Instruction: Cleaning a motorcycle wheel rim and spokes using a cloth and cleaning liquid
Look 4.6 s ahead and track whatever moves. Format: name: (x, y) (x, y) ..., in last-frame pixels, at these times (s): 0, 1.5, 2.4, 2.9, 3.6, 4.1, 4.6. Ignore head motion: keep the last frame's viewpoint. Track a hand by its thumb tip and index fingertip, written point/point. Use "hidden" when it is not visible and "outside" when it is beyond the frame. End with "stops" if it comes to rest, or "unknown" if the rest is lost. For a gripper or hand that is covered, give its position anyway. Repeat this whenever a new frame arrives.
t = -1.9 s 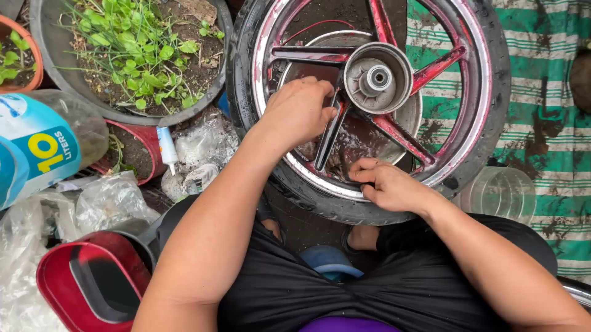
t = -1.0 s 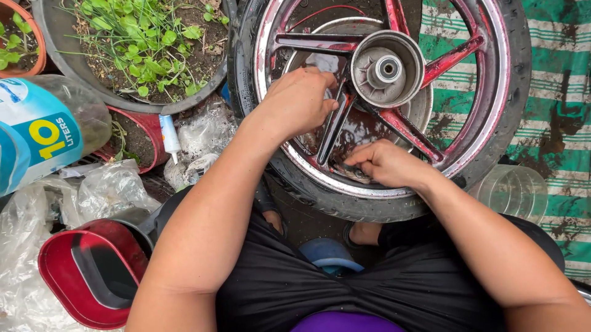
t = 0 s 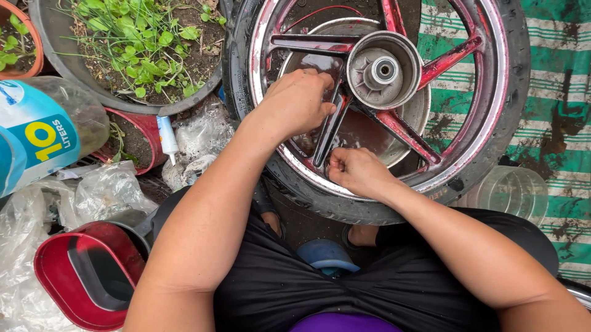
brown stained wet cloth: (331, 166) (315, 153) hidden hidden (308, 149) (305, 143) (303, 138)
left hand: (332, 105)/(328, 89) (320, 83)/(313, 70) (306, 103)/(310, 91) (311, 119)/(313, 117) (313, 82)/(309, 66) (296, 80)/(299, 67) (303, 83)/(303, 67)
right hand: (329, 172)/(335, 173) (320, 201)/(309, 157) (338, 147)/(341, 142) (344, 141)/(331, 126) (319, 157)/(304, 152) (303, 128)/(292, 119) (313, 155)/(297, 140)

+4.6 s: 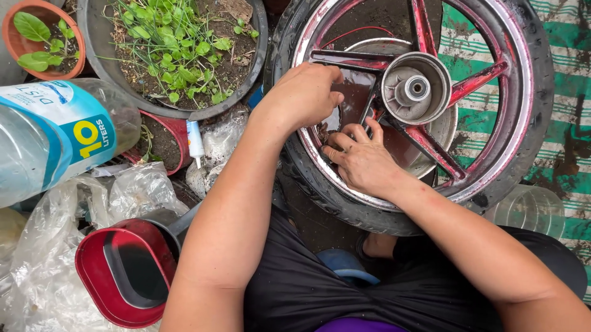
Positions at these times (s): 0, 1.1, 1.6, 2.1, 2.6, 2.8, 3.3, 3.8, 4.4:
brown stained wet cloth: (330, 148) hidden hidden hidden hidden hidden (336, 154) (324, 134) hidden
left hand: (340, 95)/(338, 80) (342, 103)/(335, 82) (338, 101)/(333, 78) (336, 100)/(329, 81) (330, 101)/(323, 83) (334, 99)/(330, 81) (324, 110)/(325, 94) (330, 121)/(317, 122) (322, 151)/(321, 145)
right hand: (339, 164)/(324, 149) (321, 123)/(328, 132) (318, 111)/(319, 116) (329, 154)/(332, 154) (334, 160)/(336, 161) (315, 122)/(317, 125) (338, 169)/(333, 167) (404, 162)/(393, 151) (337, 165)/(337, 153)

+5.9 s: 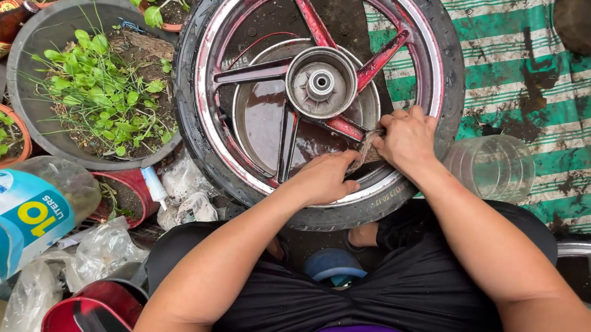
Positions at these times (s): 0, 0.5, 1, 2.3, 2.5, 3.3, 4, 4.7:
brown stained wet cloth: (368, 149) (345, 138) (339, 133) (311, 148) (326, 157) (329, 156) (363, 150) (346, 140)
left hand: (355, 184)/(356, 157) (343, 178)/(341, 157) (342, 187)/(338, 165) (303, 156)/(304, 133) (309, 168)/(312, 143) (332, 147)/(332, 148) (344, 185)/(342, 166) (342, 185)/(338, 164)
right hand: (381, 139)/(383, 131) (351, 125)/(362, 112) (346, 123)/(360, 116) (312, 161)/(323, 157) (335, 152)/(322, 143) (339, 159)/(343, 155) (368, 130)/(380, 125) (346, 122)/(364, 117)

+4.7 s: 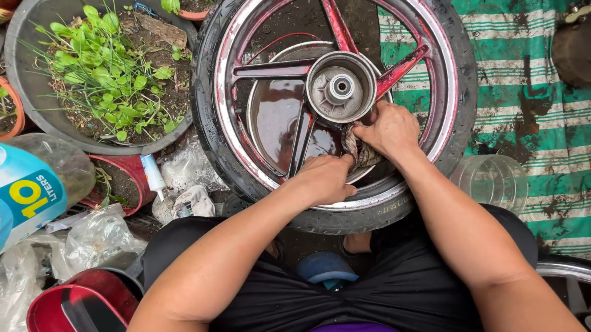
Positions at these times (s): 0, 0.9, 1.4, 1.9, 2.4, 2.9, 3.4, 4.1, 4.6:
brown stained wet cloth: (356, 146) (335, 149) (333, 142) (338, 144) (330, 135) (330, 140) (352, 132) (361, 134) (348, 138)
left hand: (351, 190)/(347, 168) (332, 194)/(327, 187) (334, 203)/(330, 188) (332, 204)/(329, 191) (328, 202)/(317, 193) (333, 196)/(327, 176) (337, 192)/(333, 166) (336, 195)/(335, 166) (329, 196)/(326, 174)
right hand: (357, 128)/(374, 125) (344, 147)/(344, 156) (339, 150)/(337, 144) (345, 163)/(346, 146) (336, 162)/(331, 145) (351, 119)/(350, 117) (360, 123)/(365, 109) (373, 138)/(373, 134) (334, 159)/(342, 160)

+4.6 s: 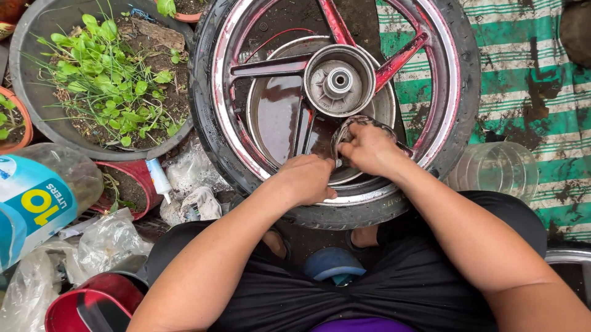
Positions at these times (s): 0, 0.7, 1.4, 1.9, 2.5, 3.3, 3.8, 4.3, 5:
brown stained wet cloth: (349, 132) (355, 137) (349, 136) (343, 147) (338, 145) (331, 143) (339, 139) (346, 134) (356, 129)
dark piece of sandpaper: hidden hidden hidden hidden (358, 156) (365, 136) hidden hidden hidden
left hand: (332, 191)/(328, 169) (339, 198)/(337, 172) (341, 196)/(334, 177) (329, 200)/(335, 179) (339, 180)/(339, 168) (348, 182)/(350, 156) (341, 192)/(340, 172) stops
right hand: (336, 153)/(345, 154) (351, 148)/(356, 123) (342, 156)/(357, 121) (346, 142)/(341, 133) (367, 158)/(366, 154) (351, 149)/(365, 160) (342, 138)/(353, 140) (342, 136)/(344, 142) (327, 152)/(346, 133)

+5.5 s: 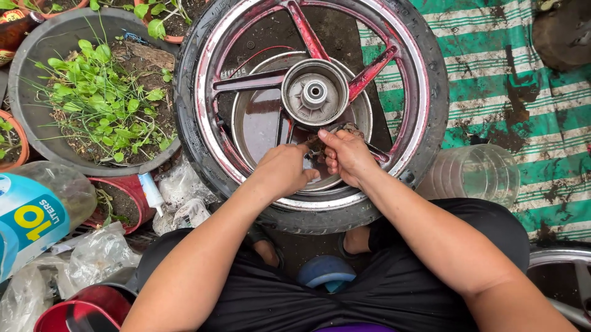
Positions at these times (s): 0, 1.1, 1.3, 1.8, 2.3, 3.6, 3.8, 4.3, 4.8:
brown stained wet cloth: (331, 139) hidden hidden hidden hidden hidden hidden hidden (316, 166)
dark piece of sandpaper: hidden hidden hidden (332, 153) (336, 149) (348, 148) (341, 148) (340, 150) (364, 162)
left hand: (314, 172)/(305, 153) (311, 170)/(310, 171) (312, 173)/(307, 174) (322, 158)/(331, 152) (311, 159)/(315, 160) (332, 169)/(349, 154) (326, 167)/(339, 151) (343, 188)/(343, 167) (356, 194)/(356, 172)
right hand: (319, 131)/(329, 141) (411, 133)/(401, 117) (399, 142)/(390, 120) (352, 162)/(338, 141) (352, 141)/(356, 139) (351, 164)/(347, 153) (348, 164)/(346, 149) (352, 169)/(347, 155) (377, 177)/(383, 170)

